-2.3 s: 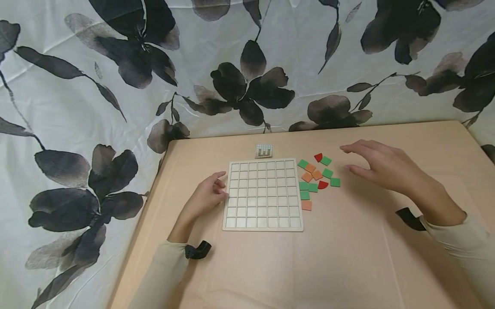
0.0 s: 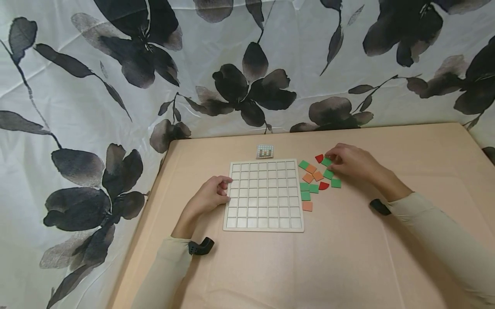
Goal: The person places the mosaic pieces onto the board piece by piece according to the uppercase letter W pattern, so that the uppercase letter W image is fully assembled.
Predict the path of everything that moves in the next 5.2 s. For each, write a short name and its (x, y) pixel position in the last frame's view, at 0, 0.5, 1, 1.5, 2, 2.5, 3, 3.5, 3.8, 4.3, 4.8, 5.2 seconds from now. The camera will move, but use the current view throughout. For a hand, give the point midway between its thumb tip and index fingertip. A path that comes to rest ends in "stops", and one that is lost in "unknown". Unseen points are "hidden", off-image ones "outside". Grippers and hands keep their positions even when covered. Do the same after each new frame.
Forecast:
green square tile: (327, 162) (327, 163) (326, 163) (327, 163) (328, 163) (328, 161) (321, 165) (311, 170) (303, 171) (293, 173) (287, 176) (283, 178)
right hand: (328, 163) (327, 164) (328, 164) (328, 164) (331, 163) (329, 163) (322, 167) (311, 171) (303, 173) (292, 175) (286, 177) (283, 179)

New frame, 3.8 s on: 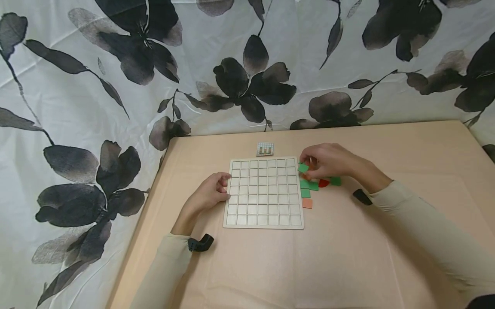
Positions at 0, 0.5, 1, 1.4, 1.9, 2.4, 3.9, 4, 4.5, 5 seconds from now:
green square tile: (303, 168) (294, 170) (287, 173) (283, 175) stops
right hand: (303, 170) (292, 172) (287, 174) (283, 176) (283, 177) (289, 174) (321, 169) stops

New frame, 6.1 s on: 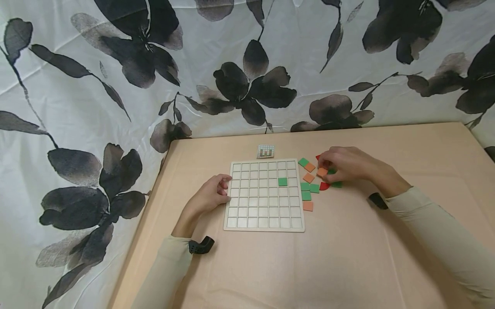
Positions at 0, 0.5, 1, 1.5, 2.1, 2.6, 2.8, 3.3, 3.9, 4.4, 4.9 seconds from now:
orange square tile: (322, 173) (322, 171) (318, 173) (309, 177) (296, 184) (288, 188) (285, 188) stops
right hand: (324, 174) (323, 173) (320, 175) (309, 179) (297, 185) (288, 189) (285, 189) (284, 190) (285, 189) (296, 185) (310, 184)

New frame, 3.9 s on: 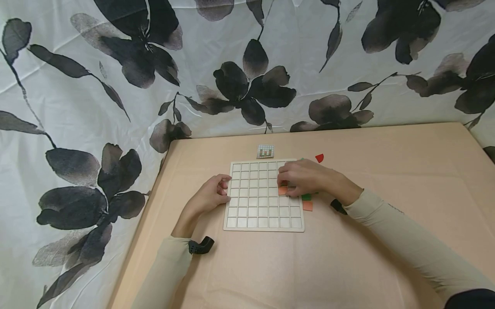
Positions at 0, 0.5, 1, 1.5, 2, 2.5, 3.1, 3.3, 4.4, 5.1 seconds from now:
green square tile: (314, 188) (314, 188) (314, 188) (314, 188) (314, 187) (315, 186) (314, 185) (314, 185) (313, 182) (303, 183)
right hand: (285, 189) (296, 184) (310, 184) (315, 188) (316, 189) (316, 188) (317, 187) (316, 186) (313, 183) (304, 184)

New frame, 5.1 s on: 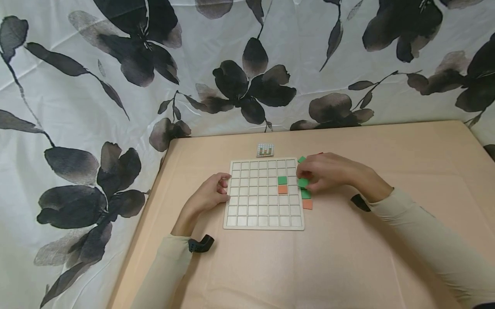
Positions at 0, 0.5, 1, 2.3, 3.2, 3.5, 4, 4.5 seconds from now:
green square tile: (303, 183) (295, 188) (291, 191) (285, 198) stops
right hand: (304, 184) (296, 189) (291, 192) (286, 197) (293, 192) (303, 189) (316, 187) (324, 186)

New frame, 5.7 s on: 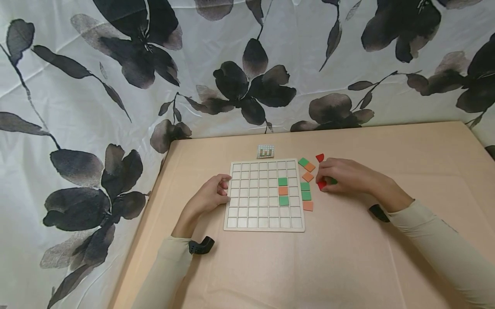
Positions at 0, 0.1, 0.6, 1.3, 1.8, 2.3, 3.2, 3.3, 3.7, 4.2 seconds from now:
red quarter-circle tile: (322, 185) (322, 185) (321, 184) (318, 182) (311, 186) (302, 191) (293, 198) (292, 199) (289, 204) (286, 208)
right hand: (322, 188) (321, 188) (321, 187) (317, 185) (310, 188) (301, 193) (292, 200) (292, 201) (287, 206) (285, 209)

